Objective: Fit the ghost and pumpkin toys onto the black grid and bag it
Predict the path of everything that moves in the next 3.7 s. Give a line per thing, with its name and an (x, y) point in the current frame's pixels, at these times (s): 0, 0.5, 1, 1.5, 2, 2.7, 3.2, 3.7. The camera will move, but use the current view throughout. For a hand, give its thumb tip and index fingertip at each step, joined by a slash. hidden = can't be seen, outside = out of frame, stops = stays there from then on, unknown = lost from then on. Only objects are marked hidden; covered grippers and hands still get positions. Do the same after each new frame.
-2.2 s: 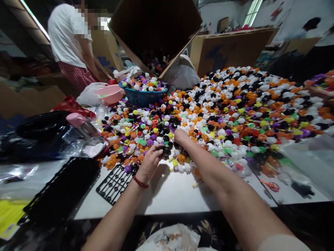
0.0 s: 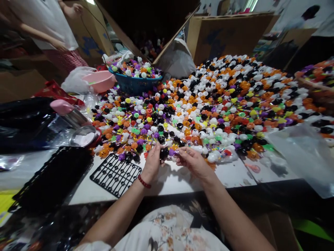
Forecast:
black toy shell: hidden hidden hidden hidden (168, 134) (169, 159) (173, 163) (177, 144)
black toy on a yellow stick: hidden hidden hidden (182, 143) (185, 143) (178, 154) (178, 160) (183, 143)
left hand: (159, 142)/(166, 149) (161, 147)/(162, 148) (159, 140)/(159, 139) (167, 128)/(167, 129) (165, 129)/(167, 133) (166, 144)/(172, 154) (171, 147)/(175, 157) unknown
right hand: (179, 152)/(177, 152) (193, 125)/(193, 123) (166, 130)/(165, 128) (186, 141)/(187, 141) (190, 143)/(191, 143) (182, 151)/(183, 152) (180, 157)/(182, 157) (190, 143)/(189, 144)

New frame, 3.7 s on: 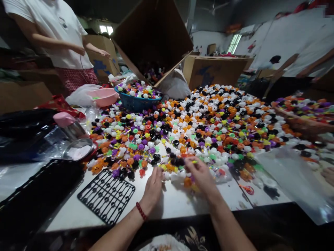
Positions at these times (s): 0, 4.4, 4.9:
right hand: (187, 162)/(186, 163) (169, 153)/(170, 144) (192, 71)/(193, 73)

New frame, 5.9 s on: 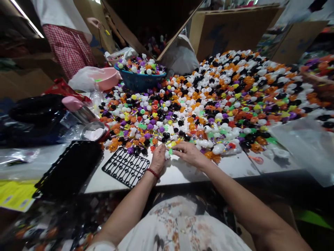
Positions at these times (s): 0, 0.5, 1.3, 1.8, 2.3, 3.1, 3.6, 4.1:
black toy shell: hidden hidden hidden hidden (161, 145) (167, 149) (166, 150) hidden
left hand: (164, 144)/(167, 151) (164, 145)/(169, 151) (155, 143)/(156, 144) (162, 144)/(163, 148) (165, 145)/(164, 140) (163, 144)/(167, 146) (162, 143)/(166, 148) (164, 142)/(165, 143)
right hand: (173, 152)/(170, 150) (171, 153)/(170, 157) (158, 140)/(158, 138) (171, 118)/(169, 116) (165, 142)/(164, 145) (174, 142)/(175, 144) (171, 148)/(175, 148) (198, 127)/(197, 129)

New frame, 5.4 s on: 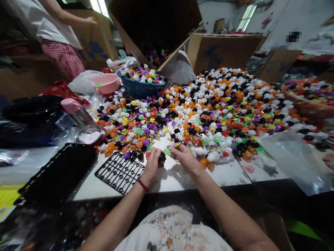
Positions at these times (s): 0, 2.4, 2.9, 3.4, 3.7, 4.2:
red toy on a stick: hidden hidden (152, 154) (166, 157) (167, 160) (175, 148)
white ghost toy: hidden hidden (153, 162) (161, 159) (163, 162) (169, 149)
right hand: (171, 148)/(171, 150) (149, 138)/(148, 133) (156, 150)/(159, 153) (169, 157)/(170, 157) (168, 160)/(170, 159) (180, 147)/(178, 148)

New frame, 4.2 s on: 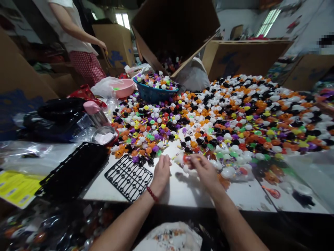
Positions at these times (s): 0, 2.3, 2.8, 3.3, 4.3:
bunch of white ghost toys: hidden hidden (168, 144) (172, 154) (183, 182)

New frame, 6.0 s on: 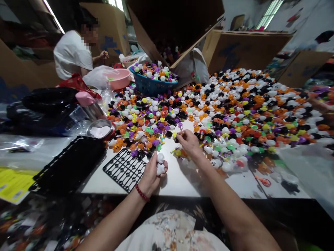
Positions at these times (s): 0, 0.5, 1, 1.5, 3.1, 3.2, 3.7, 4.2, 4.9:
bunch of white ghost toys: (160, 165) (174, 167) (179, 172) (168, 160) (181, 161) hidden hidden hidden hidden
black toy on a yellow stick: (177, 139) (182, 160) (182, 167) hidden hidden hidden hidden hidden hidden
yellow toy on a stick: hidden hidden hidden hidden (186, 158) (203, 141) hidden hidden hidden
purple toy on a stick: hidden hidden hidden hidden hidden hidden hidden (177, 142) (195, 141)
left hand: (157, 150)/(162, 159) (171, 154)/(176, 160) (181, 161)/(179, 168) (176, 159)/(172, 159) (177, 154)/(178, 160) (178, 150)/(176, 155) (166, 135)/(166, 139) (183, 111)/(182, 107) (181, 126)/(185, 129)
right hand: (177, 135)/(178, 136) (188, 160)/(189, 159) (182, 168)/(182, 169) (208, 133)/(206, 129) (192, 158)/(187, 157) (206, 144)/(202, 140) (164, 135)/(165, 133) (184, 151)/(178, 138) (200, 145)/(197, 141)

